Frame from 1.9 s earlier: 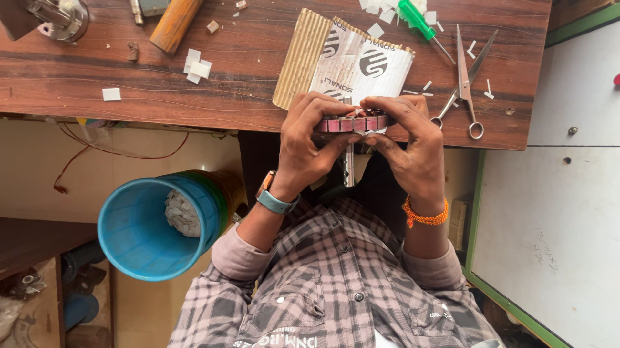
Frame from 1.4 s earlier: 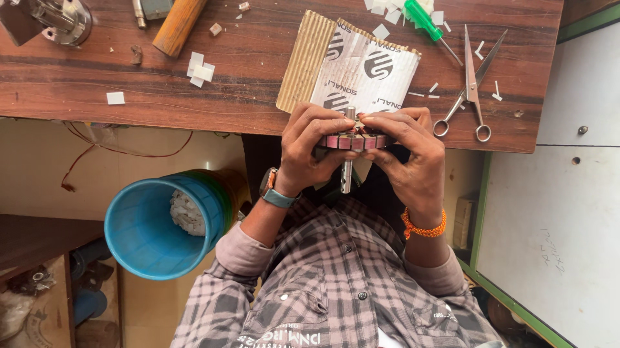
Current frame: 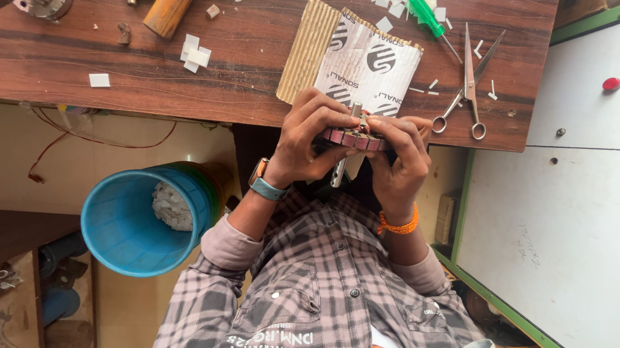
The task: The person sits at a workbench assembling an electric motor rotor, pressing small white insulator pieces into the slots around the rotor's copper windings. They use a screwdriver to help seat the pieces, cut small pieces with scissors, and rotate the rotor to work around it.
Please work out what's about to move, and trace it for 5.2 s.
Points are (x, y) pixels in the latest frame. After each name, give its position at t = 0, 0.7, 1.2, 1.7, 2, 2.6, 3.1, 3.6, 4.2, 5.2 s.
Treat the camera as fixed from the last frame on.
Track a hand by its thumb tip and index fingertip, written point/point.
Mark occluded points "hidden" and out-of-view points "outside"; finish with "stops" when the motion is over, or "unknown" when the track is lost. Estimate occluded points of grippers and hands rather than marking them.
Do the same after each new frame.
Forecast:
green-handled screwdriver: (434, 26) (434, 26) (434, 26) (434, 26) (434, 26) (434, 26) (434, 26) (434, 26) (433, 24) (454, 159)
left hand: (362, 151)/(355, 122) (358, 159)/(356, 134) (365, 157)/(360, 133) (364, 157)/(357, 133) (356, 158)/(349, 135) (337, 161)/(349, 129) (339, 158)/(360, 130) (345, 154)/(354, 125) (348, 156)/(355, 121) (349, 169)/(362, 137)
right hand: (356, 143)/(373, 120) (362, 152)/(385, 116) (367, 150)/(378, 132) (369, 145)/(378, 133) (363, 154)/(376, 132) (362, 146)/(372, 133) (368, 143)/(376, 130) (371, 135)/(380, 120) (431, 57)/(431, 45) (440, 165)/(466, 145)

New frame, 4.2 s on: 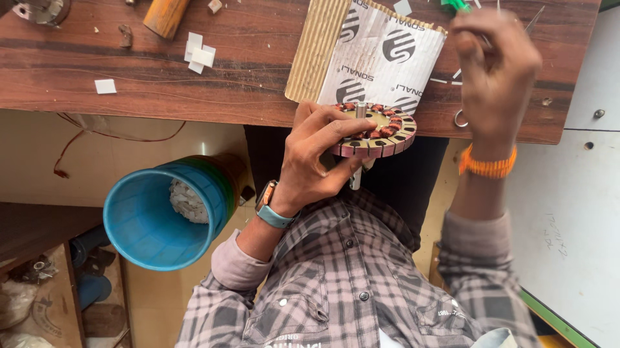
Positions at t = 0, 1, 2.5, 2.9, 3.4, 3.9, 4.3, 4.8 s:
green-handled screwdriver: (459, 6) (480, 158) (456, 128) (449, 112) (492, 141) (454, 175) (445, 185) (448, 144)
left hand: (363, 155)/(371, 120) (364, 169)/(379, 138) (365, 166)/(371, 138) (366, 166)/(369, 139) (362, 163)/(367, 134) (369, 158)/(371, 130) (371, 160)/(370, 122) (370, 158)/(371, 130)
right hand: (457, 44)/(456, 29) (465, 167)/(495, 144) (467, 139)/(468, 122) (464, 116)/(460, 98) (477, 150)/(511, 118) (435, 177)/(475, 158) (426, 179)/(460, 168) (424, 146)/(452, 132)

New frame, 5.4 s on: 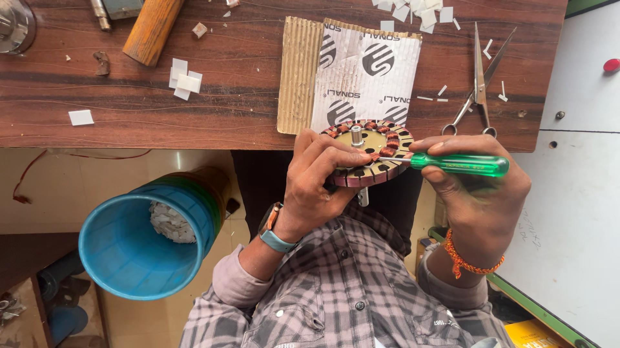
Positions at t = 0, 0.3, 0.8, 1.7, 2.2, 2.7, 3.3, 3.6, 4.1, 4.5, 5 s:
motor rotor with copper windings and shaft: (363, 154) (363, 152) (362, 134) (362, 125) (366, 116) (362, 118) (363, 119) (368, 125) (377, 70) (369, 89) (369, 96)
green-handled screwdriver: (445, 162) (444, 158) (524, 181) (426, 114) (433, 136) (451, 107) (437, 139) (468, 105) outside outside outside
left hand: (363, 176)/(364, 158) (362, 177)/(369, 152) (361, 151)/(366, 118) (360, 137)/(366, 105) (362, 130)/(366, 97) (353, 128)/(355, 100) (355, 128)/(354, 103) (361, 133)/(369, 97) (364, 78)/(373, 46) (347, 97)/(357, 62) (349, 106)/(352, 81)
right hand: (421, 167)/(438, 151) (420, 164)/(436, 146) (539, 193)/(535, 162) (417, 129)/(426, 91) (433, 148)/(445, 121) (464, 121)/(483, 80) (432, 143)/(453, 127) (466, 112)/(480, 93) outside (384, 99)/(392, 56) (369, 100)/(368, 66)

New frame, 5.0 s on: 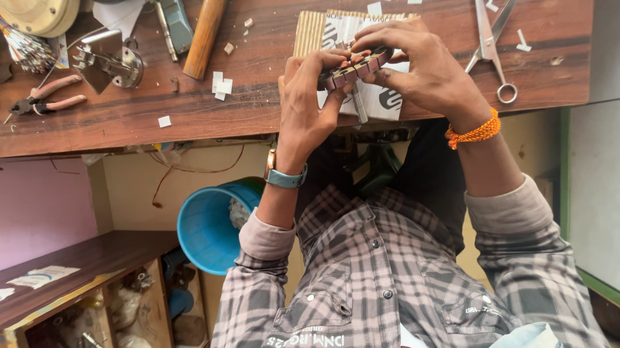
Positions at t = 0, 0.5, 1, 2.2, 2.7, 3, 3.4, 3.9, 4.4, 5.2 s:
steel scissors: (487, 46) (487, 46) (487, 46) (487, 48) (501, 57) (504, 59) (534, 96) (414, 141) (413, 155) (369, 183)
small white insulator piece: hidden hidden (221, 80) (232, 128) (269, 151) (298, 145) (339, 164) (359, 175) (373, 179) (355, 156)
left hand: (348, 85)/(341, 61) (353, 80)/(352, 55) (231, 80)/(215, 80) (241, 123)/(225, 122) (278, 145)/(275, 139) (300, 147)/(296, 138) (333, 165)/(333, 159) (355, 178)/(355, 173) (368, 181)/(370, 172) (349, 150)/(352, 145)
right hand: (362, 75)/(356, 46) (372, 81)/(361, 42) (460, 66)/(460, 55) (468, 110)/(468, 90) (513, 108)/(522, 105) (522, 112)/(540, 89) (490, 143)/(513, 111) (366, 178)/(371, 161) (365, 176)/(373, 164) (376, 246)/(359, 205)

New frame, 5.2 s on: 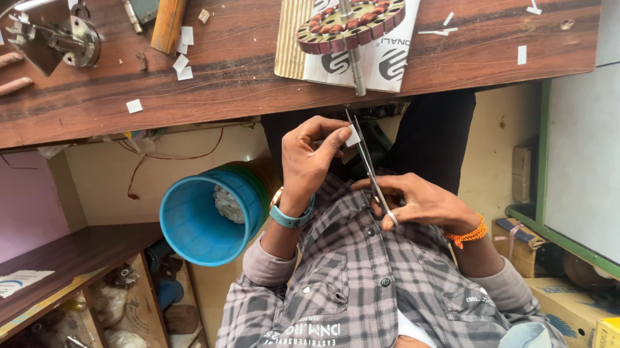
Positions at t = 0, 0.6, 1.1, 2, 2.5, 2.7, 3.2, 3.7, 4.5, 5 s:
steel scissors: (368, 164) (366, 162) (400, 152) (404, 143) (411, 128) (417, 132) (367, 164) (363, 162) (367, 160) (377, 153)
small white insulator piece: (353, 136) (346, 136) (339, 128) (366, 164) (359, 155) (364, 156) (347, 129) (345, 130) (349, 129) (357, 124)
left hand: (346, 130)/(348, 125) (341, 129)/(342, 129) (332, 124)/(338, 122) (370, 165)/(369, 161) (357, 158)/(361, 143) (356, 157)/(360, 147) (341, 125)/(344, 115) (339, 123)/(342, 115) (344, 121)/(348, 115) (352, 114)/(354, 113)
right hand: (378, 229)/(355, 187) (380, 223)/(368, 198) (392, 202)/(387, 188) (372, 169)/(374, 153) (365, 157)/(374, 141) (369, 163)/(374, 141) (376, 224)/(355, 185) (374, 219)/(359, 187) (378, 214)/(368, 191) (388, 202)/(385, 189)

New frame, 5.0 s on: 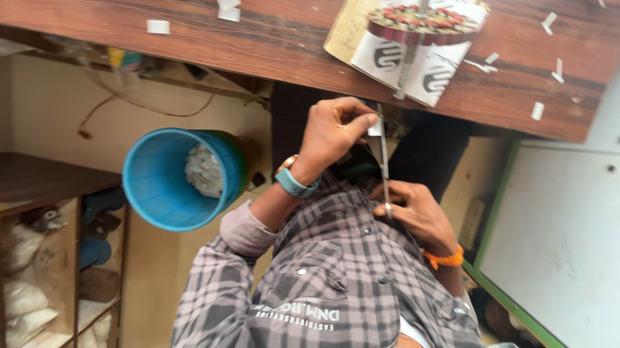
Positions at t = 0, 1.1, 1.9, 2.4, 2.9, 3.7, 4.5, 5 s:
steel scissors: (385, 159) (384, 166) (570, 107) (532, 67) stops
small white insulator piece: (375, 127) (378, 128) (362, 122) (370, 135) (374, 139) (368, 134) (376, 130) (370, 136)
left hand: (374, 116)/(375, 116) (375, 123)/(374, 117) (356, 119)/(361, 118) (365, 134)/(364, 133) (371, 140)/(372, 138) (367, 138)/(365, 135) (371, 135)/(371, 129) (364, 138)/(366, 135)
right hand: (377, 210)/(375, 198) (371, 221)/(370, 200) (527, 146)/(552, 113) (461, 121)/(462, 96) (377, 145)/(378, 137) (372, 139)/(367, 129) (374, 132)/(377, 117) (372, 140)/(374, 132)

